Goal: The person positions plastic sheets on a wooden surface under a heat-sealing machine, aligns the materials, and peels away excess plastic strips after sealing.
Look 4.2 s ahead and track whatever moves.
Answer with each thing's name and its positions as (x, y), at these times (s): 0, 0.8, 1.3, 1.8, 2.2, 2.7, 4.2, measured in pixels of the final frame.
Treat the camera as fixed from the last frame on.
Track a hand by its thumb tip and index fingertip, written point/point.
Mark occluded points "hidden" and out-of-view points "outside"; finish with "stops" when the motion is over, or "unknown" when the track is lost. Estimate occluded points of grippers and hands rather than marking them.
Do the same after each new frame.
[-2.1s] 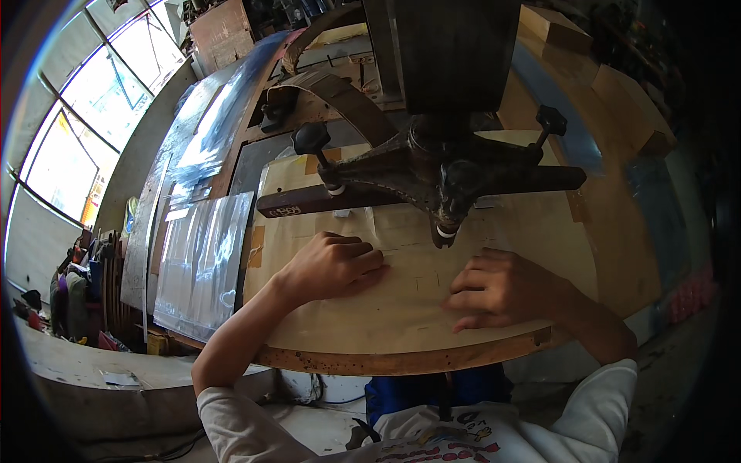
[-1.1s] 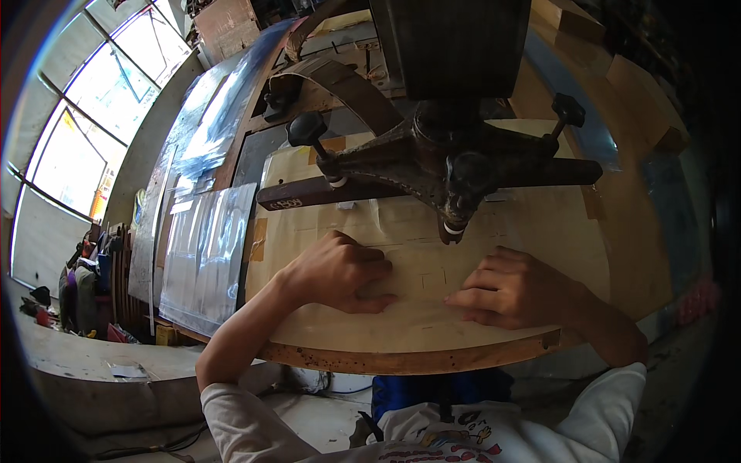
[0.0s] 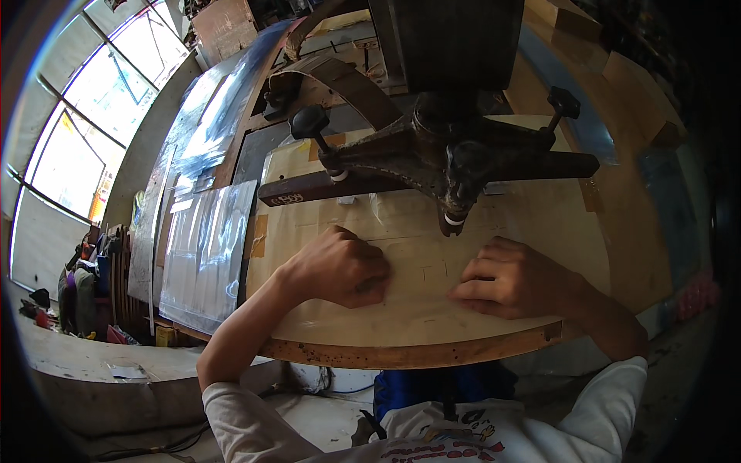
clear plastic sheet: (420, 264) (421, 264) (421, 263) (420, 263) (425, 261) (425, 253) (426, 238)
left hand: (378, 281)/(372, 273) (376, 276)/(371, 271) (375, 276)/(371, 269) (377, 272)/(372, 268) (387, 268)/(372, 262) (379, 227)/(376, 212) (359, 199)/(370, 174)

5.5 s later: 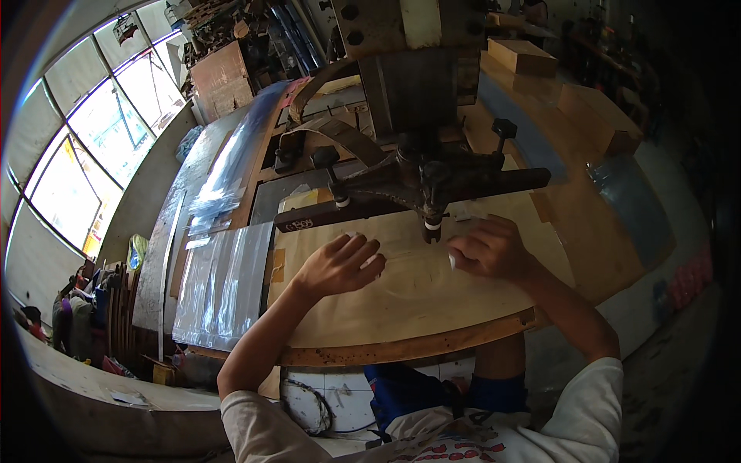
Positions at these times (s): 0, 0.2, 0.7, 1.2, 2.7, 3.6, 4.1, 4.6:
clear plastic sheet: (415, 264) (421, 280) (418, 286) (417, 302) (418, 284) (461, 266) (674, 380) hidden
left hand: (374, 258)/(377, 254) (380, 280)/(376, 272) (364, 321)/(384, 306) (367, 340)/(381, 335) (360, 304)/(371, 324) (358, 286)/(367, 296) (371, 291)/(368, 265) (238, 347)/(224, 307)
right hand: (455, 245)/(458, 243) (463, 265)/(467, 262) (467, 279)/(462, 274) (465, 306)/(457, 290) (467, 268)/(464, 266) (598, 238)/(603, 244) (659, 337)/(662, 330) (619, 366)/(620, 363)

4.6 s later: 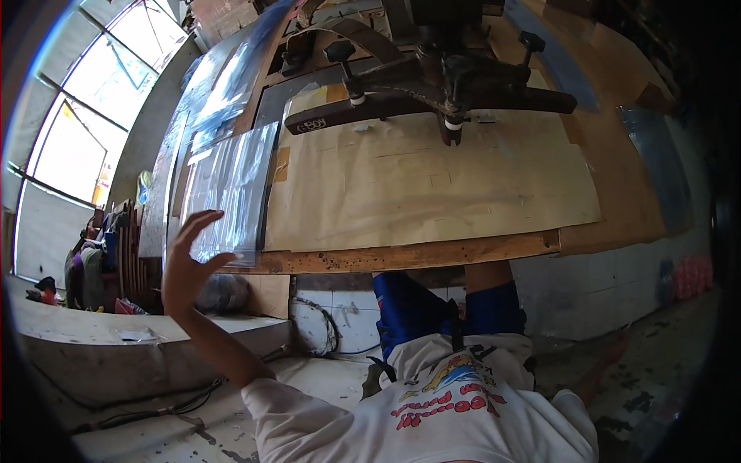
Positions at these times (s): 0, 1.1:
clear plastic sheet: (229, 194) (508, 170)
left hand: (235, 255)/(221, 211) (418, 181)/(426, 164)
right hand: (617, 328)/(618, 326) (598, 140)/(603, 143)

